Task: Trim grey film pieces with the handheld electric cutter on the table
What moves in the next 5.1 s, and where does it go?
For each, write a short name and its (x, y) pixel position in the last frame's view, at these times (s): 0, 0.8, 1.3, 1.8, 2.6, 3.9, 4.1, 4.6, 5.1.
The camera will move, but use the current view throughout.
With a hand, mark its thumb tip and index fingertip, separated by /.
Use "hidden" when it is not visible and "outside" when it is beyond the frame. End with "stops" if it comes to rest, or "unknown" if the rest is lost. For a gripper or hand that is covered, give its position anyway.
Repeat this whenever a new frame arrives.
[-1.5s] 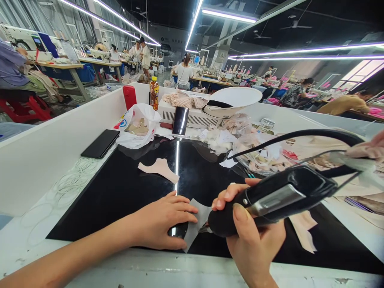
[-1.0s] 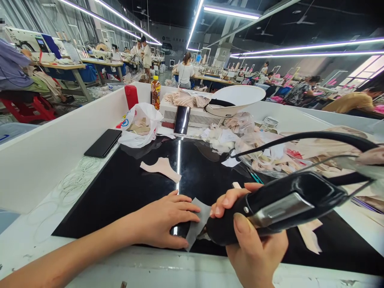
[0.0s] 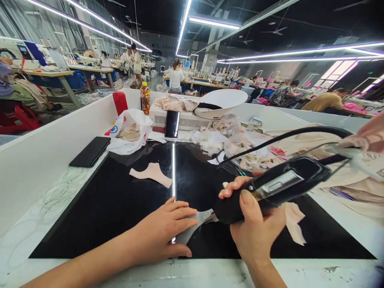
black handheld electric cutter: (273, 189) (273, 187) (271, 186) (279, 184) (264, 164) stops
translucent grey film piece: (192, 225) (193, 224) (193, 224) (194, 223) (189, 223) (154, 174) (153, 175) (150, 172) hidden
left hand: (190, 261)/(201, 225) (189, 261)/(199, 225) (189, 260)/(200, 224) (188, 259)/(200, 225) (181, 217)/(183, 216) (151, 167)/(151, 171) (150, 168)/(149, 173) (147, 168)/(148, 171) (173, 190)/(176, 193)
right hand: (239, 185)/(255, 175) (239, 185)/(258, 176) (238, 185)/(255, 176) (246, 181)/(265, 173) (213, 206)/(208, 195) (159, 171)/(156, 175) (157, 172)/(157, 177) (159, 178)/(156, 177) (243, 221)/(235, 218)

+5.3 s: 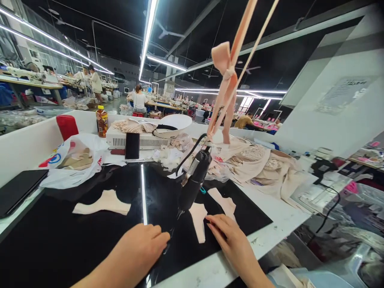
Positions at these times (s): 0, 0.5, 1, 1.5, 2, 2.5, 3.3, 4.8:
translucent grey film piece: hidden hidden (203, 182) (256, 203) (212, 269) (174, 264) (142, 271) (144, 251)
left hand: (160, 239)/(165, 244) (189, 245)/(192, 226) (190, 241)/(194, 227) (189, 237)/(191, 224) (198, 231)/(198, 243) (180, 246)/(173, 244) (143, 248)/(135, 254) (138, 224)/(138, 223)
right hand: (211, 224)/(204, 219) (204, 219)/(196, 219) (212, 178)/(208, 179) (271, 206)/(262, 203) (242, 248)/(220, 261) (194, 259)/(187, 246) (175, 263)/(170, 270) (226, 211)/(224, 208)

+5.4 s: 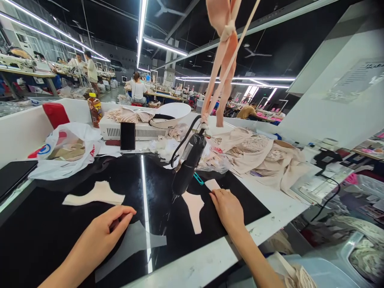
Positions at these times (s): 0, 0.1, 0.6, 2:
left hand: (131, 215)/(132, 215) (133, 215)/(133, 215) (133, 217)/(135, 218) (139, 225)/(143, 230)
right hand: (212, 195)/(214, 195) (212, 194)/(215, 195) (213, 194)/(215, 193) (201, 203)/(198, 206)

